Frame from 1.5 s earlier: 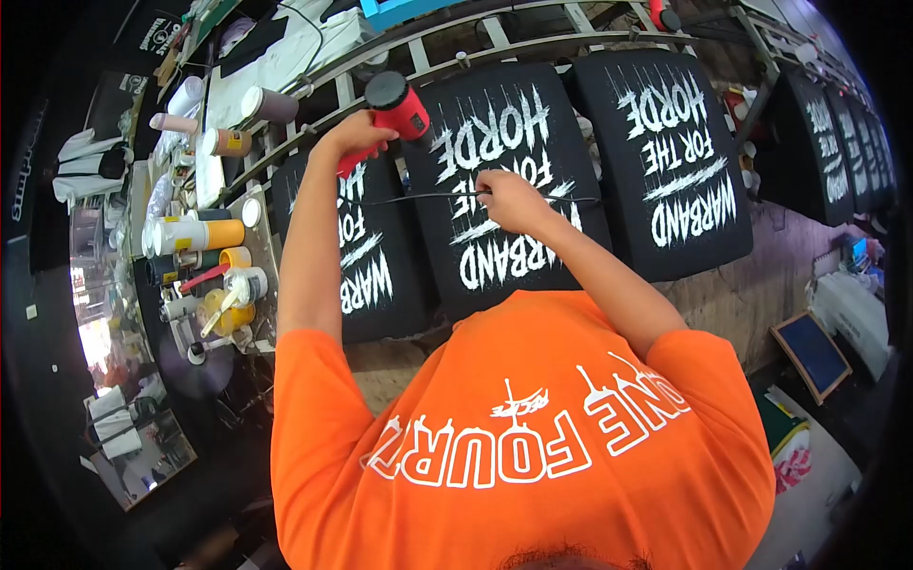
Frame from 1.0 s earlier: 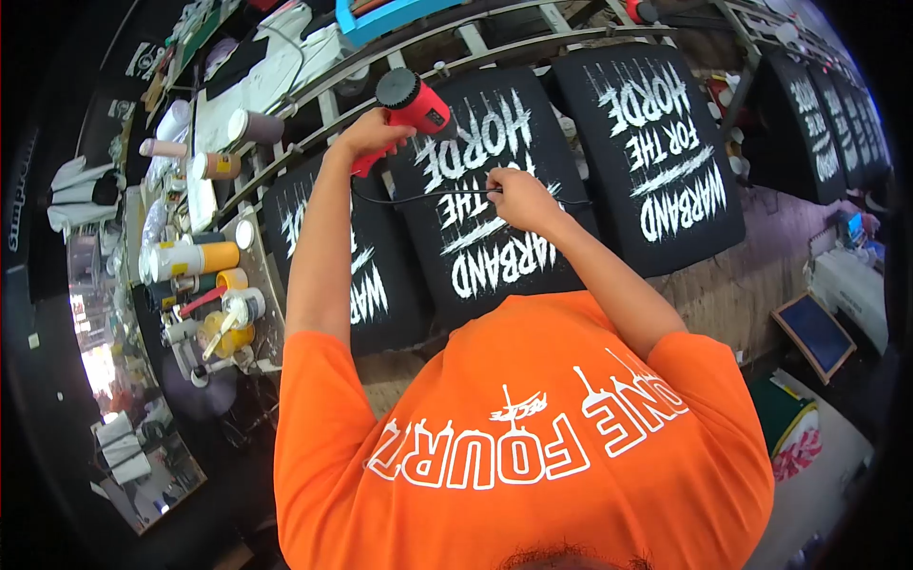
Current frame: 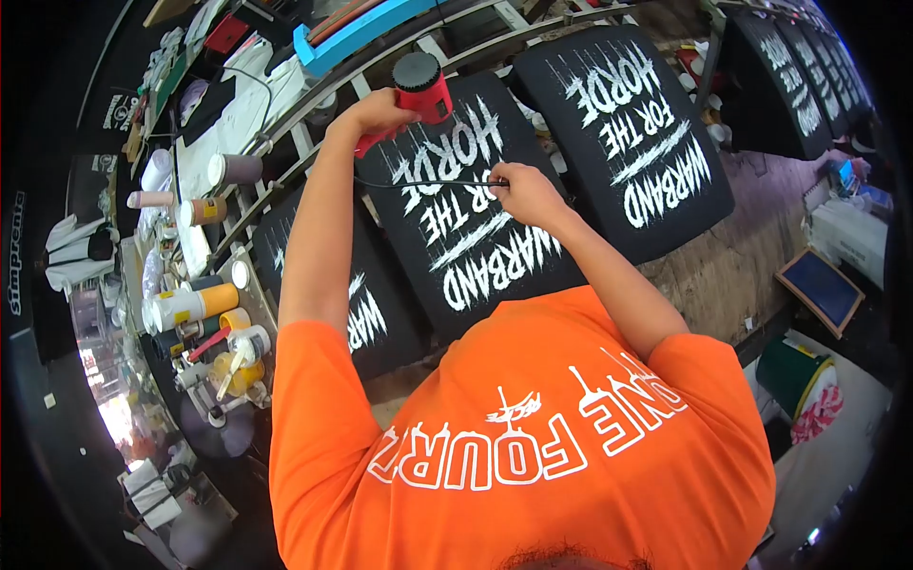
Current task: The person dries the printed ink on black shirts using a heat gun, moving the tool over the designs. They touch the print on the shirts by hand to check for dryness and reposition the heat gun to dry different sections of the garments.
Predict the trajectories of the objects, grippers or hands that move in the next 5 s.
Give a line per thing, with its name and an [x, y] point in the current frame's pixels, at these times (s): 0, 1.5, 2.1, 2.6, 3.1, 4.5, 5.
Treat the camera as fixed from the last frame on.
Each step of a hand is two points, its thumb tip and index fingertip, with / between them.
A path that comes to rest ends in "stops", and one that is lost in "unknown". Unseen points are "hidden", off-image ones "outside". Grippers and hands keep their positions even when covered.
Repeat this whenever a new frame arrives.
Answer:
red and black heat gun: [419, 93] [455, 76] [427, 76] [415, 88] [393, 100] [338, 147] [390, 156]
left hand: [419, 116]/[412, 113] [459, 97]/[452, 91] [431, 99]/[423, 94] [418, 108]/[410, 102] [392, 122]/[388, 115] [337, 163]/[340, 154] [375, 180]/[376, 172]
right hand: [497, 187]/[496, 178] [511, 184]/[516, 176] [502, 184]/[501, 177] [488, 189]/[487, 181] [472, 195]/[473, 186] [449, 252]/[432, 234] [479, 298]/[479, 288]

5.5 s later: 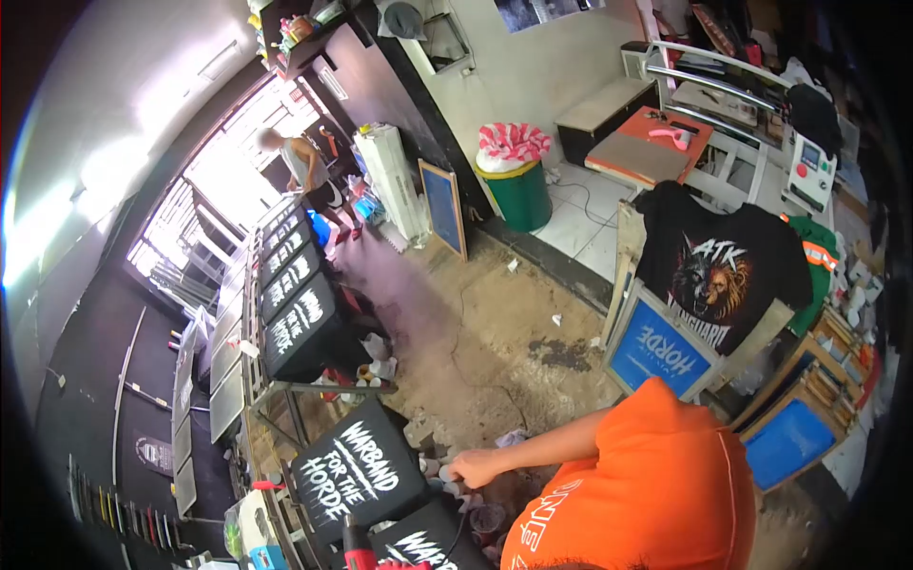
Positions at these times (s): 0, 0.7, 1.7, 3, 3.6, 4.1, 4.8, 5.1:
red and black heat gun: [377, 566] [454, 431] outside outside [316, 564] [327, 430] [297, 265] [305, 413]

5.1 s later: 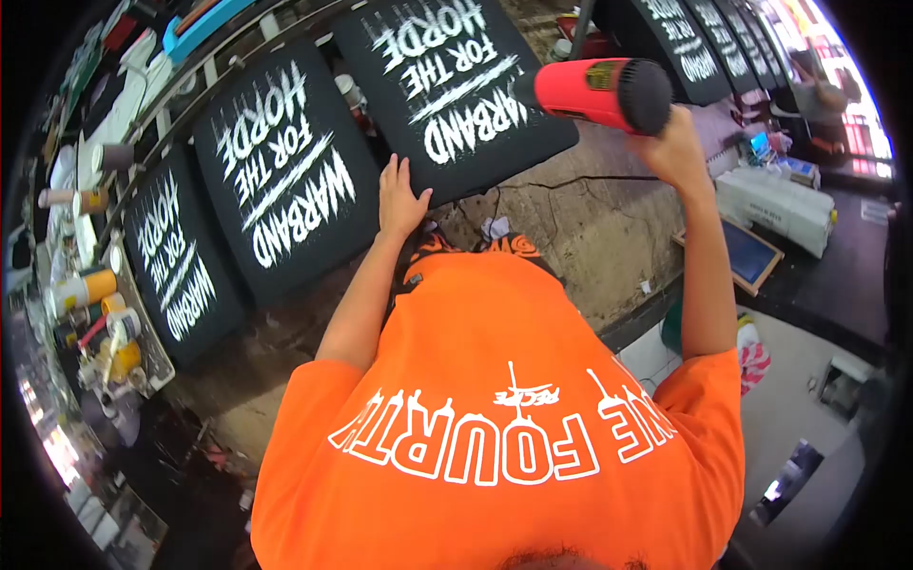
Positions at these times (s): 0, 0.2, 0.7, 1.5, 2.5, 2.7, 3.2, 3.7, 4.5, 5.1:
red and black heat gun: [606, 97] [503, 79] [437, 110] [436, 113] [562, 73] [578, 69] [567, 81] [485, 105] [515, 96] [582, 76]
left hand: [428, 186]/[403, 155] [417, 200]/[395, 168] [401, 192]/[380, 175] [391, 195]/[350, 185] [496, 132]/[463, 95] [513, 131]/[483, 91] [496, 137]/[466, 104] [443, 156]/[427, 126] [469, 149]/[449, 113] [483, 141]/[469, 112]
right hand: [623, 127]/[628, 108] [523, 104]/[533, 80] [470, 109]/[473, 99] [462, 127]/[465, 103] [588, 80]/[588, 72] [600, 78]/[602, 70] [589, 90]/[590, 82] [516, 108]/[515, 100] [548, 95]/[543, 87] [601, 88]/[603, 76]

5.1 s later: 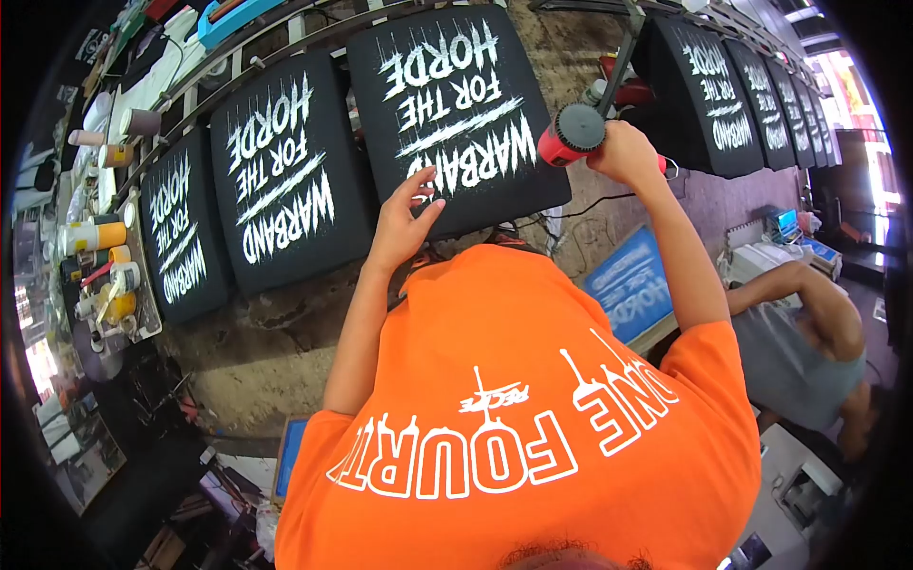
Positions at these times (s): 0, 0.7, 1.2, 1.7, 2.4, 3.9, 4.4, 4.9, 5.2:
red and black heat gun: [573, 137] [437, 165] [424, 161] [504, 138] [565, 115] [447, 145] [552, 118] [554, 107] [489, 123]
left hand: [440, 200]/[433, 166] [441, 223]/[406, 169] [421, 223]/[383, 174] [441, 214]/[415, 164] [439, 220]/[414, 183] [418, 225]/[397, 198] [435, 223]/[407, 189] [429, 225]/[404, 192] [417, 222]/[391, 196]
right hand: [592, 153]/[598, 139] [469, 171]/[469, 162] [463, 167]/[460, 157] [536, 150]/[538, 139] [576, 138]/[588, 126] [486, 150]/[483, 140] [570, 141]/[577, 123] [567, 134]/[575, 115] [514, 143]/[520, 125]

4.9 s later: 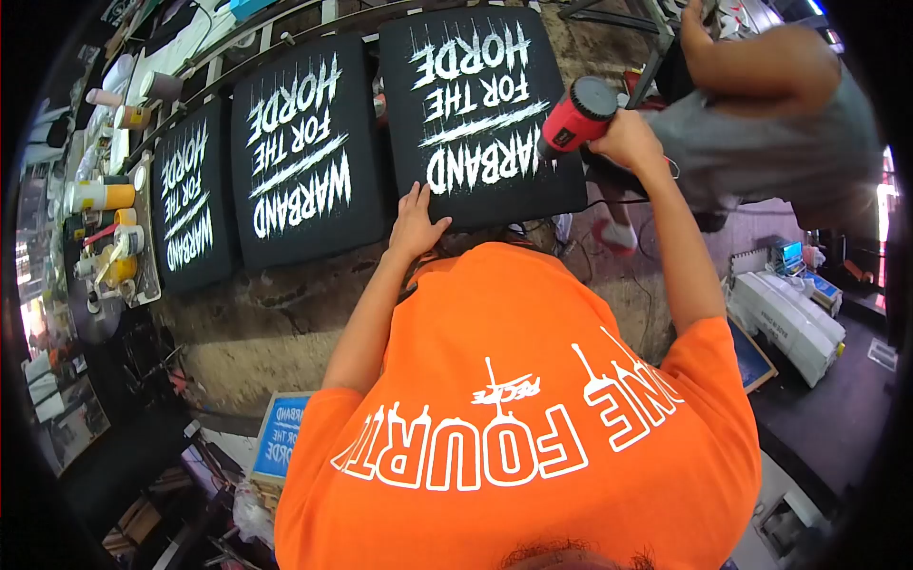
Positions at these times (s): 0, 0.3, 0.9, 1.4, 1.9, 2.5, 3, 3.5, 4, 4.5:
red and black heat gun: [582, 114] [519, 122] [421, 140] [469, 129] [551, 123] [596, 118] [516, 121] [439, 122] [467, 116] [579, 112]
left hand: [446, 216]/[424, 181] [434, 212]/[410, 184] [413, 210]/[386, 188] [443, 215]/[419, 184] [493, 182]/[463, 137] [492, 178]/[465, 140] [429, 190]/[414, 164] [360, 209]/[322, 198] [382, 208]/[345, 198] [447, 201]/[422, 175]
right hand: [593, 141]/[602, 124] [541, 143]/[548, 127] [430, 169]/[447, 140] [480, 153]/[494, 129] [556, 151]/[572, 132] [605, 143]/[614, 127] [535, 142]/[541, 126] [455, 140]/[466, 126] [486, 132]/[493, 114] [590, 134]/[601, 120]

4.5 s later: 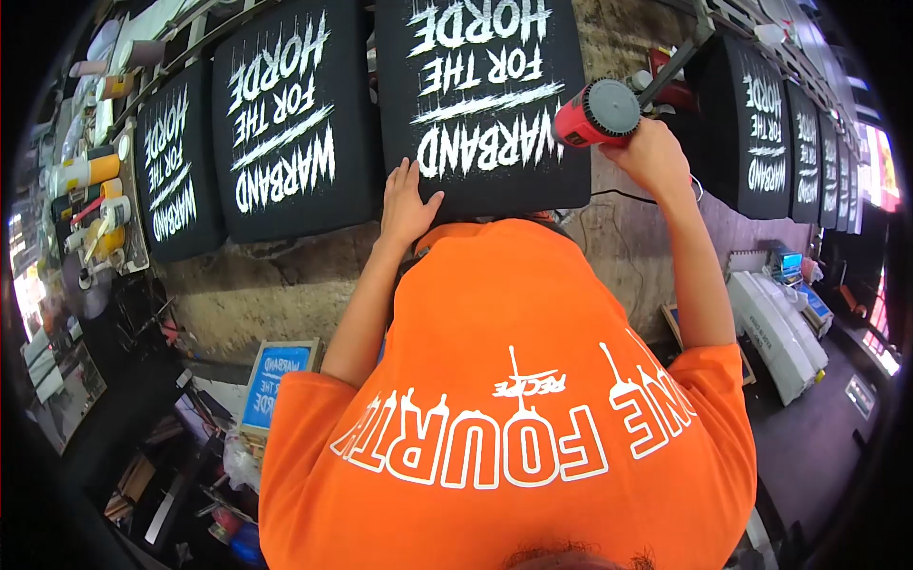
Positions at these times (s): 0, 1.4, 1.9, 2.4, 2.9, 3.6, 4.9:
red and black heat gun: [598, 115] [421, 127] [454, 113] [558, 104] [614, 103] [544, 107] [540, 96]
left hand: [437, 189]/[412, 157] [415, 184]/[381, 129] [407, 173]/[407, 117] [431, 170]/[428, 133] [447, 173]/[443, 141] [424, 170]/[413, 143] [396, 160]/[387, 129]
right hand: [606, 145]/[621, 129] [446, 149]/[453, 118] [455, 152]/[480, 79] [563, 133]/[587, 77] [611, 132]/[649, 82] [547, 139]/[572, 80] [541, 125]/[560, 68]

